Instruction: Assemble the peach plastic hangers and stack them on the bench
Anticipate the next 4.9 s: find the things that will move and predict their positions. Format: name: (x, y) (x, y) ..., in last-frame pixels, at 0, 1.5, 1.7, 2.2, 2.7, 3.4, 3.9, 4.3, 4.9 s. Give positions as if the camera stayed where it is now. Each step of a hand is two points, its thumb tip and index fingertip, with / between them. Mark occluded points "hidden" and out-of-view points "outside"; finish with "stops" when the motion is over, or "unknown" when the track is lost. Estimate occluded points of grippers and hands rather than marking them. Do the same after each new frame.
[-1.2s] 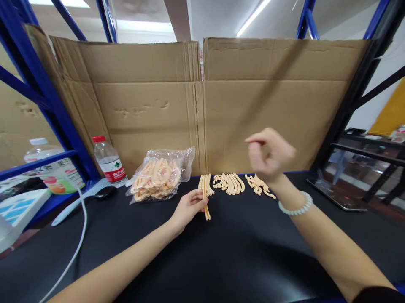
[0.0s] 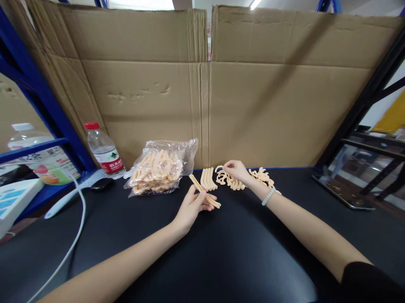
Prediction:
peach plastic hanger arm: (203, 193) (202, 203) (200, 205) (201, 197) (201, 204) (205, 203) (201, 202) (202, 205) (204, 206)
peach plastic hanger hook: (220, 167) (234, 191) (234, 190) (234, 188) stops
left hand: (210, 189)/(205, 191) (223, 208)/(223, 207) (224, 210)/(222, 206) (222, 206)/(218, 203) (223, 207)/(218, 206) (225, 209)/(220, 208) (221, 208)/(218, 207) (222, 209)/(220, 209) (224, 210)/(222, 210)
right hand: (225, 168)/(224, 169) (224, 206)/(223, 205) (223, 206)/(222, 203) (225, 201)/(224, 204) (225, 203)/(225, 205) (225, 206)/(226, 209) (224, 205)/(224, 205) (226, 205)/(224, 206) (223, 207)/(225, 208)

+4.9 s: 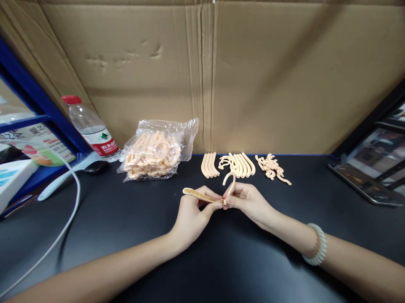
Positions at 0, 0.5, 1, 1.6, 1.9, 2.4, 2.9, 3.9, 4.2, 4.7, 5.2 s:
peach plastic hanger arm: (201, 196) (203, 189) (204, 189) (202, 184) (200, 182) (198, 181) (197, 180) (197, 187) (199, 189) (196, 188) (198, 180)
peach plastic hanger hook: (234, 178) (239, 179) (238, 179) (224, 177) (221, 175) (219, 174) (219, 173) (211, 186) (211, 192) (210, 188) (221, 174)
peach plastic hanger arm: (234, 163) (234, 163) (234, 163) (234, 163) (235, 163) (238, 163) (248, 164) (238, 177) (232, 183) (224, 185) (239, 178)
left hand: (225, 202)/(222, 202) (225, 201)/(219, 198) (225, 200)/(219, 196) (225, 197)/(221, 195) (222, 194)/(219, 193) (221, 191)/(217, 191) (222, 193)/(217, 191) (224, 198)/(220, 197) (224, 204)/(222, 202) (223, 202)/(217, 201) (220, 192)/(213, 189)
right hand: (223, 199)/(226, 200) (224, 197)/(229, 199) (224, 198)/(226, 199) (233, 178)/(227, 180) (238, 174)/(234, 173) (232, 179)/(230, 180) (265, 154)/(256, 153) (227, 193)/(225, 189) (225, 199)/(221, 197) (222, 202)/(221, 201) (227, 190)/(227, 187)

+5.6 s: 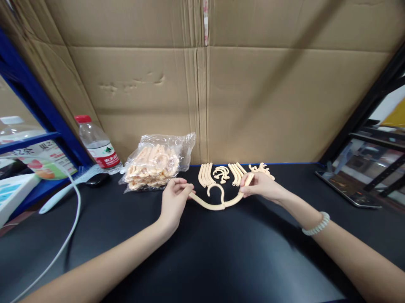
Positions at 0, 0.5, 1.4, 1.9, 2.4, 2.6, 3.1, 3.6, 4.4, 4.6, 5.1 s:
peach plastic hanger arm: (200, 201) (207, 207) stops
peach plastic hanger hook: (220, 189) (233, 187) (221, 187) stops
peach plastic hanger arm: (240, 196) (243, 197) (241, 202) (242, 202) (247, 205) stops
left hand: (195, 184)/(187, 183) (211, 211)/(213, 207) (208, 206)/(207, 208) (207, 206)/(208, 207) (207, 206)/(208, 206) (207, 205)/(208, 205) (201, 195)/(203, 197) (197, 191)/(198, 195) (198, 194)/(200, 198) (199, 194)/(200, 197) (198, 186)/(200, 179)
right hand: (240, 189)/(243, 187) (243, 196)/(249, 189) (246, 204)/(252, 200) (251, 191)/(247, 196) (254, 181)/(247, 183) (253, 181)/(247, 183) (252, 181)/(248, 182) (255, 178)/(251, 179) (261, 177)/(257, 177) (262, 177)/(257, 177) (251, 176)/(245, 176)

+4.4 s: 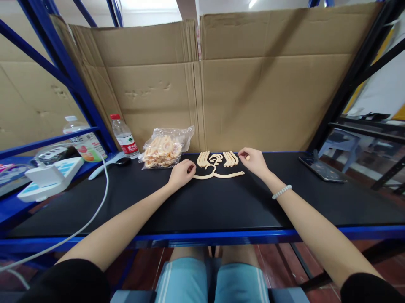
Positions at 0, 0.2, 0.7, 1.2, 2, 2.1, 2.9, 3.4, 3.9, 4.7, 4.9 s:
peach plastic hanger arm: (198, 160) (198, 160) (198, 160) (199, 159) (195, 157) (193, 155) (191, 164) (190, 175) (192, 178) (195, 176) (195, 175)
peach plastic hanger hook: (217, 157) (217, 157) (217, 157) (216, 156) (218, 148) (217, 148) (221, 161) (222, 165) (218, 166) stops
left hand: (193, 168)/(194, 171) (194, 168)/(195, 170) (194, 164)/(196, 160) (201, 163)/(199, 160) (197, 160)/(194, 156) (197, 160)/(194, 156) (197, 163)/(197, 165) (206, 176)/(202, 175) (208, 178)/(204, 178) stops
right hand: (241, 156)/(238, 156) (241, 156)/(238, 156) (234, 156)/(230, 157) (219, 160)/(218, 160) (221, 155)/(219, 152) (220, 152)/(219, 153) (215, 163)/(216, 162) (210, 174)/(210, 175) (209, 175)/(210, 178) (206, 177)/(209, 180) (205, 177)/(209, 180)

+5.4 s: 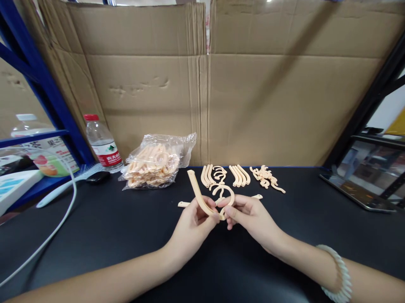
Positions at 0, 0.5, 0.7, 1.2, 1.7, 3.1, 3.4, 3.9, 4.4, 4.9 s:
peach plastic hanger arm: (200, 199) (197, 198) (198, 199) (195, 198) (193, 196) (194, 201) (195, 201) (194, 203) (191, 202) (189, 201)
peach plastic hanger hook: (230, 192) (223, 190) (223, 190) (220, 188) (219, 188) (210, 200) (210, 199) (209, 203) (206, 202) (208, 195)
peach plastic hanger arm: (235, 176) (235, 176) (235, 175) (245, 170) (222, 179) (226, 192) (226, 196) (224, 198) (219, 202) (218, 192)
left hand: (225, 214)/(215, 208) (223, 212)/(218, 212) (224, 212)/(218, 211) (220, 208)/(216, 209) (221, 208)/(216, 207) (222, 216)/(215, 215) (224, 219)/(215, 218) (223, 219)/(217, 220) (218, 217)/(212, 217) (220, 212)/(215, 211)
right hand: (223, 208)/(218, 209) (239, 180)/(234, 181) (237, 183)/(230, 180) (241, 168)/(237, 168) (236, 183)/(229, 184) (221, 218)/(219, 210) (221, 220)/(219, 213) (220, 221)/(221, 217) (220, 219)/(218, 218) (219, 217)/(219, 212)

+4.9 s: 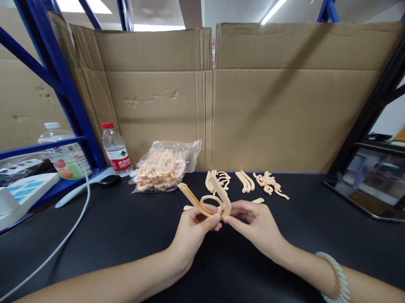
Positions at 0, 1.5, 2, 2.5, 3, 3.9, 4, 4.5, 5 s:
peach plastic hanger arm: (196, 204) (210, 215) (210, 213) (210, 213) (209, 212) (209, 212) (209, 211) (210, 209) (211, 207)
peach plastic hanger hook: (214, 199) (227, 195) (227, 194) (227, 194) (226, 194) (227, 193) (227, 193) stops
peach plastic hanger arm: (223, 196) (249, 213) (248, 212) (248, 211) (247, 212) (247, 212) (247, 211) stops
left hand: (225, 215)/(220, 214) (209, 216)/(212, 214) (203, 212)/(212, 213) (202, 211)/(212, 213) (201, 211)/(211, 213) (197, 211)/(210, 213) (197, 211)/(210, 212) (200, 207)/(211, 208) (200, 207)/(211, 207)
right hand: (224, 219)/(224, 215) (266, 210)/(260, 210) (258, 212)/(251, 202) (259, 211)/(258, 209) (259, 211)/(257, 209) (259, 212)/(257, 209) (259, 212)/(257, 209) (259, 210)/(259, 207) (259, 209)/(259, 206)

